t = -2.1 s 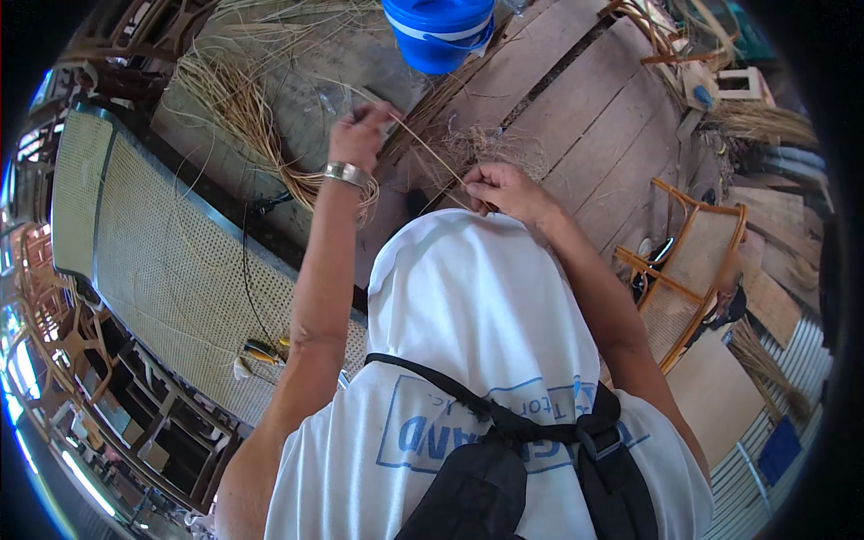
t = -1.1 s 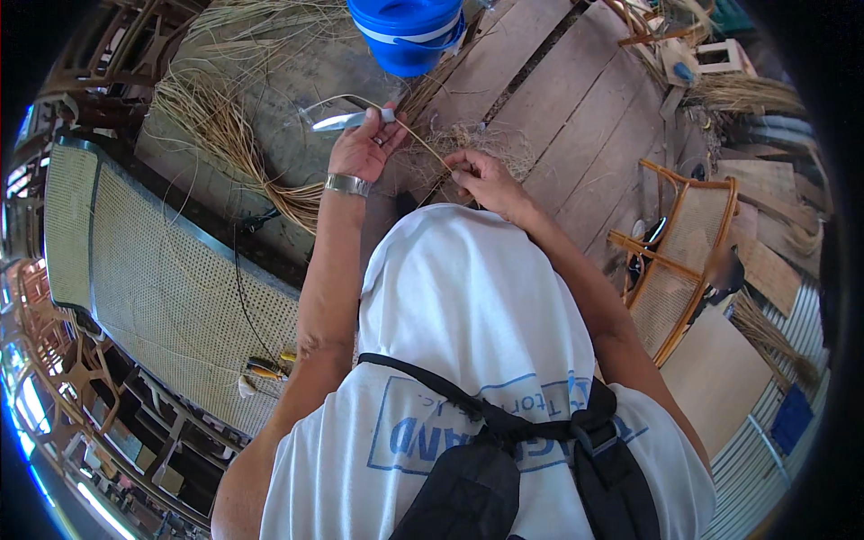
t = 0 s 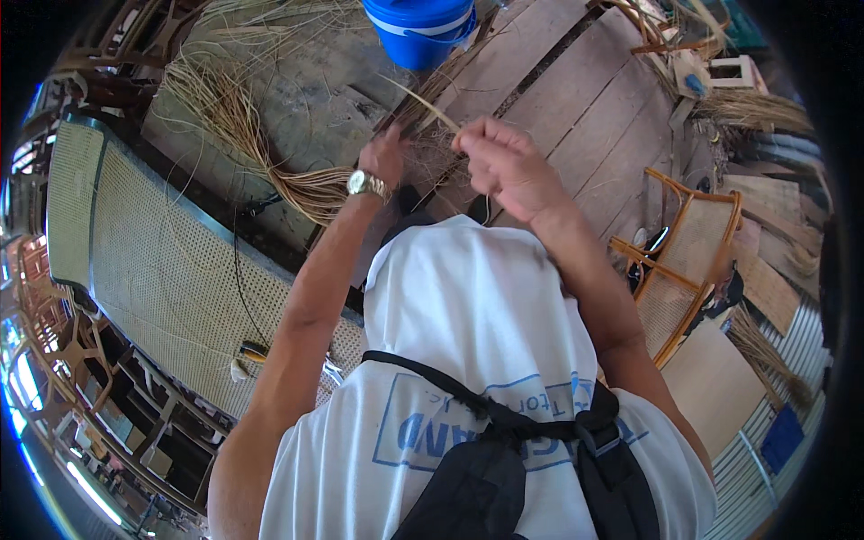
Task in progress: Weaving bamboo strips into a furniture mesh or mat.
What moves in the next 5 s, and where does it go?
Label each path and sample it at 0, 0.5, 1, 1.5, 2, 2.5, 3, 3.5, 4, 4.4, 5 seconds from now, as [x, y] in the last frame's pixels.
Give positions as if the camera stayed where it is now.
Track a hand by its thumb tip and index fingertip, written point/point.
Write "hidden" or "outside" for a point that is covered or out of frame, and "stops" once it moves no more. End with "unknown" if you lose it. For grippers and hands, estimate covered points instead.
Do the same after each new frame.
small steel knife: hidden [451, 114] [408, 162] [427, 157] [197, 86] [280, 47] [312, 81] [323, 86] [310, 92] [328, 103] [356, 121]
long thin bamboo strip: [435, 111] [498, 97] [558, 194] [435, 177] [374, 141] [359, 88] [349, 99] [353, 104] [347, 99] [350, 101] [389, 129]
left hand: [398, 141]/[387, 136] [465, 140]/[467, 135] [407, 181]/[399, 185] [427, 176]/[417, 183] [175, 111]/[176, 109] [305, 58]/[311, 52] [336, 90]/[332, 92] [342, 96]/[337, 99] [324, 101]/[327, 108] [347, 123]/[348, 127] [351, 121]/[348, 123]
right hand: [466, 141]/[462, 149] [493, 119]/[488, 116] [717, 231]/[718, 228] [451, 176]/[449, 174] [531, 198]/[535, 198] [418, 113]/[428, 121] [376, 117]/[382, 118] [387, 127]/[385, 118] [395, 135]/[398, 130] [396, 136]/[403, 137] [421, 157]/[431, 161]

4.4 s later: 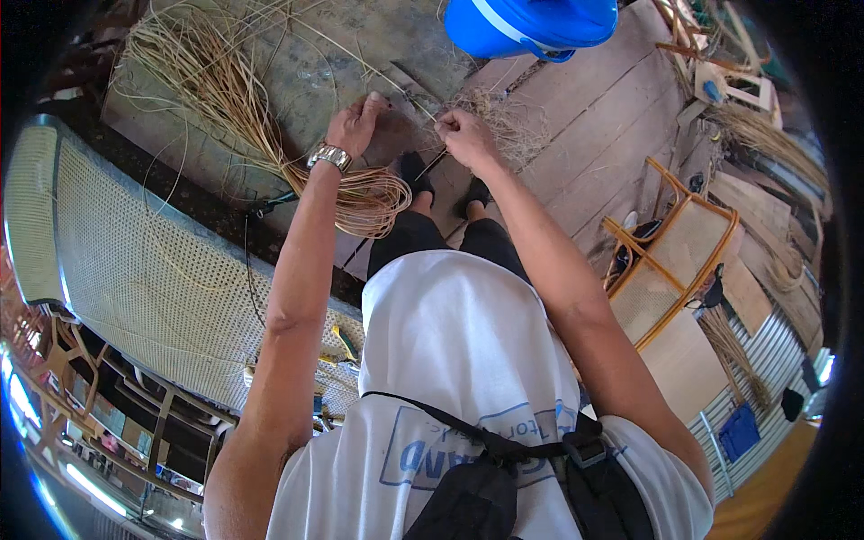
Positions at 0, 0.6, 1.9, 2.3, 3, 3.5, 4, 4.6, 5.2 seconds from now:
small steel knife: [351, 73] [385, 100] [386, 92] [388, 92] [386, 98] hidden hidden [379, 95] [393, 96]
long thin bamboo strip: [381, 74] [421, 110] [411, 102] [448, 129] [446, 132] [399, 90] [377, 71] stops
left hand: [378, 103]/[375, 105] [381, 101]/[373, 99] [379, 96]/[375, 93] [381, 96]/[376, 94] [383, 102]/[380, 98] [370, 61]/[345, 73] [261, 18]/[249, 18] [374, 103]/[372, 102] [386, 103]/[378, 102]
right hand: [436, 126]/[441, 125] [457, 149]/[464, 151] [421, 114]/[431, 120] [490, 169]/[496, 174] [495, 180]/[503, 184] [433, 126]/[434, 127] [435, 125]/[440, 135] [431, 122]/[434, 128] [432, 119]/[433, 124]

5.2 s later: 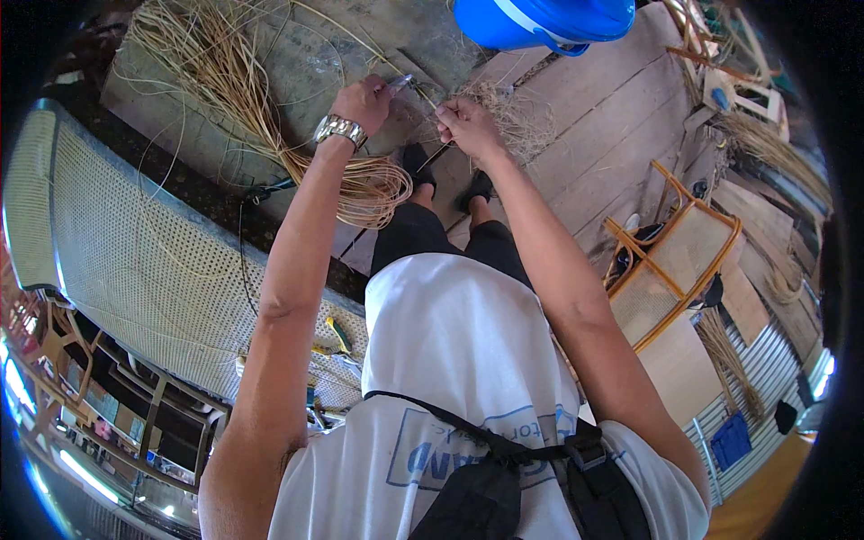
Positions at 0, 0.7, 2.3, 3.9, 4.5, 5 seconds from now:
small steel knife: [397, 84] [396, 84] [391, 82] [387, 71] [408, 175] [429, 286]
long thin bamboo strip: [385, 61] [456, 124] [570, 236] [610, 283] [549, 170] [463, 219]
left hand: [390, 91]/[381, 90] [387, 93]/[387, 89] [387, 87]/[380, 84] [382, 74]/[373, 63] [436, 149]/[441, 147] [444, 293]/[446, 293]
right hand: [437, 109]/[437, 114] [518, 198]/[522, 201] [592, 309]/[595, 315] [601, 283]/[600, 282] [552, 195]/[547, 189] [485, 131]/[487, 128]

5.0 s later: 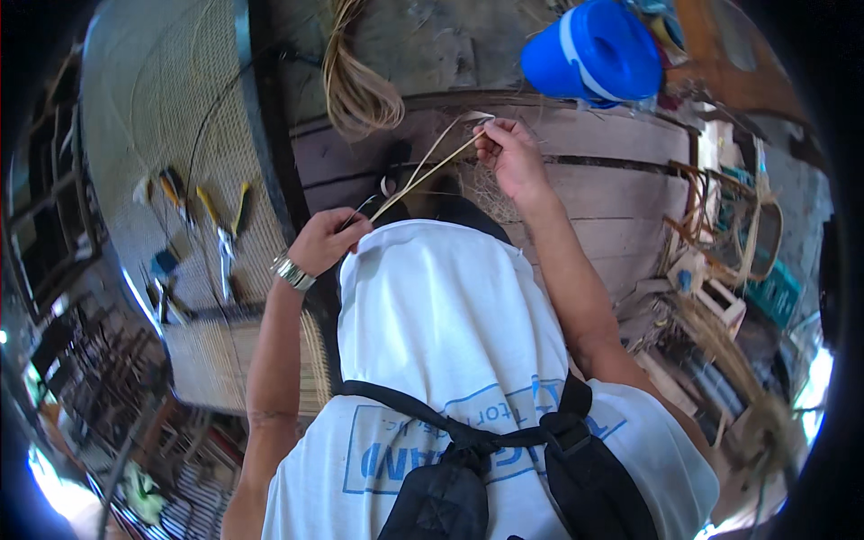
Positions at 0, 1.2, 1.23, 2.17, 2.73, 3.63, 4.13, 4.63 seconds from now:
small steel knife: [356, 212] [369, 401] [368, 413] [358, 396] [352, 385] [336, 349] [333, 357] [329, 336]
long thin bamboo strip: [427, 173] [426, 334] [424, 337] [378, 302] [359, 349] [359, 336] [332, 306] [307, 276]
left hand: [366, 225]/[365, 232] [374, 415]/[374, 420] [372, 419]/[372, 424] [382, 417]/[384, 414] [359, 384]/[361, 383] [354, 345]/[355, 346] [335, 363]/[341, 349] [333, 342]/[344, 338]
right hand: [491, 124]/[494, 125] [509, 202]/[517, 192] [518, 187]/[528, 177] [373, 200]/[371, 181] [361, 312]/[364, 301] [364, 329]/[365, 326] [605, 112]/[601, 103] [311, 269]/[311, 263]

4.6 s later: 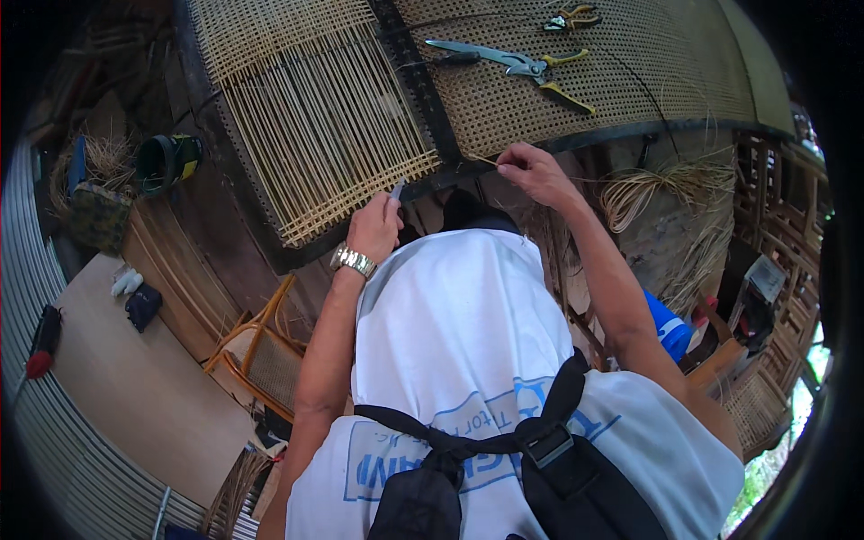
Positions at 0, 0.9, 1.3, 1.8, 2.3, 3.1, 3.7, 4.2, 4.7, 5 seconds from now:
small steel knife: [396, 193] [401, 146] [368, 171] [308, 191] [288, 200] [304, 188] [404, 153] [532, 72] stops
long thin bamboo strip: [483, 161] [499, 140] [523, 138] [492, 221] [467, 279] [497, 266] [609, 206] [466, 132] [419, 116] [412, 121]
left hand: [394, 201]/[396, 211] [381, 163]/[379, 168] [354, 191]/[357, 197] [317, 199]/[319, 198] [304, 192]/[301, 189] [292, 184]/[286, 183] [410, 132]/[408, 131] [409, 119]/[406, 119] [409, 108]/[407, 108] [395, 113]/[386, 109]
right hand: [504, 170]/[504, 167] [515, 147]/[514, 146] [528, 158]/[528, 158] [464, 305]/[467, 306] [473, 277]/[475, 276] [506, 266]/[506, 266] [613, 221]/[614, 219] [486, 136]/[486, 134] [427, 119]/[426, 118] [424, 127]/[425, 129]

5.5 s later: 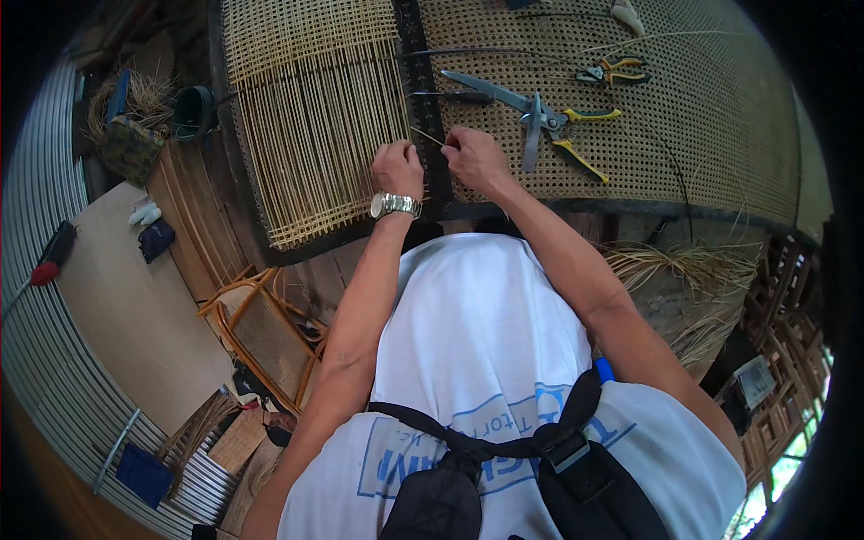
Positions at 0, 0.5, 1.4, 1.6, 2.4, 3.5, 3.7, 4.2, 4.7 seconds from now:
long thin bamboo strip: [428, 136] [430, 139] [429, 144] [425, 142] [427, 147] [422, 146] [422, 145] [414, 145] [413, 147]
left hand: [412, 146]/[409, 145] [414, 148]/[410, 148] [410, 148]/[407, 153] [408, 149]/[405, 153] [406, 150]/[400, 154] [405, 160]/[402, 159] [408, 156]/[402, 159] [395, 153]/[391, 154] [395, 158]/[391, 164]

